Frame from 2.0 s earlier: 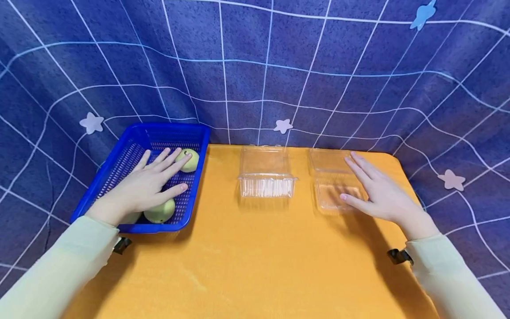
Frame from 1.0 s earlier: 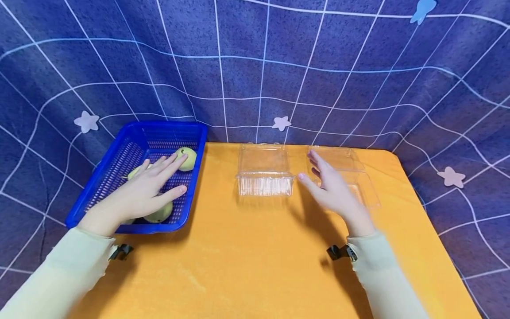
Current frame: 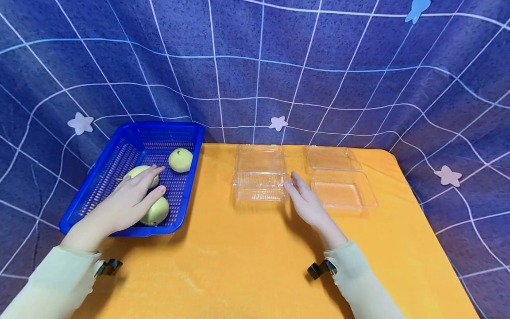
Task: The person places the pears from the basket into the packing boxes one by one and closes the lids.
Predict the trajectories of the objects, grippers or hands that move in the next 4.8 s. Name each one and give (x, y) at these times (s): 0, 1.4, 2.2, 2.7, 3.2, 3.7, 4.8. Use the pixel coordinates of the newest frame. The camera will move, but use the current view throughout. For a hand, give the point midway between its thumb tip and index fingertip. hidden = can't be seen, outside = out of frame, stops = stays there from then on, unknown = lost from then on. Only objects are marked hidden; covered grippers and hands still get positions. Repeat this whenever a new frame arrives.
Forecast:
left hand: (160, 178) (153, 183) (137, 169) (149, 136) (160, 137) (169, 144) (178, 159)
right hand: (284, 176) (273, 193) stops

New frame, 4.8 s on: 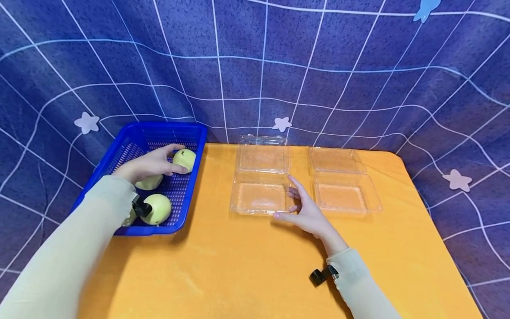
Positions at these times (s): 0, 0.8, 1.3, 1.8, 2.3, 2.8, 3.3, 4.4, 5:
pale green pear: (184, 160) (182, 169) (181, 169) (181, 172) (178, 161) (171, 156) (175, 158) (188, 163) (206, 163)
left hand: (182, 159) (184, 168) (183, 168) (181, 174) (178, 161) (172, 152) (177, 154) (192, 157) (209, 158)

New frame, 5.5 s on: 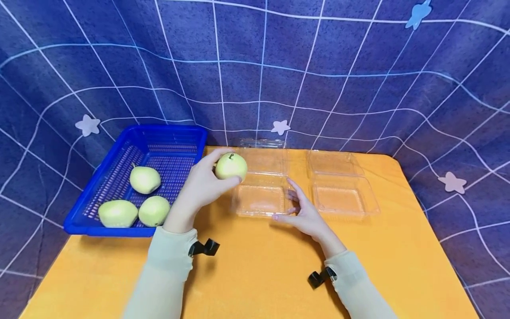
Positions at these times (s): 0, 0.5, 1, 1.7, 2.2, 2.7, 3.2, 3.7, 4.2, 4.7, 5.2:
pale green pear: (231, 168) (243, 176) (256, 181) (262, 186) (265, 190) (266, 192) (267, 195) (267, 195) (269, 194) stops
left hand: (232, 165) (244, 171) (257, 177) (262, 182) (265, 187) (265, 190) (265, 193) (265, 192) (267, 188) stops

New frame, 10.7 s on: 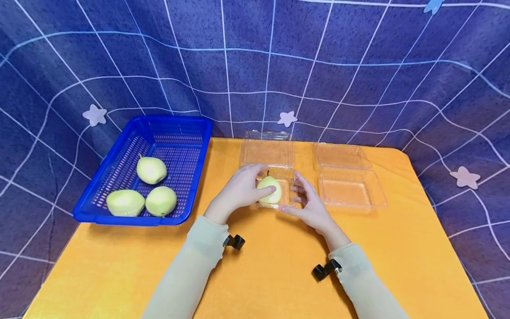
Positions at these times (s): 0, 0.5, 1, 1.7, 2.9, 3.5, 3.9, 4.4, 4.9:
left hand: (267, 178) (253, 169) (230, 156) (169, 126) (133, 145) (135, 153) (140, 157) (150, 157) (159, 156)

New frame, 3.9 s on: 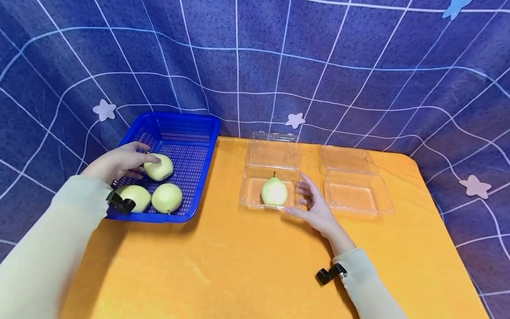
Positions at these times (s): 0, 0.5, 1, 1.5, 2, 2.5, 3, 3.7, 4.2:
pale green pear: (159, 167) (162, 164) (166, 163) (170, 162) (171, 162) (173, 162) (174, 163) (174, 148) (183, 141)
left hand: (148, 154) (157, 154) (166, 154) (172, 154) (175, 154) (178, 156) (178, 157) (177, 138) (184, 132)

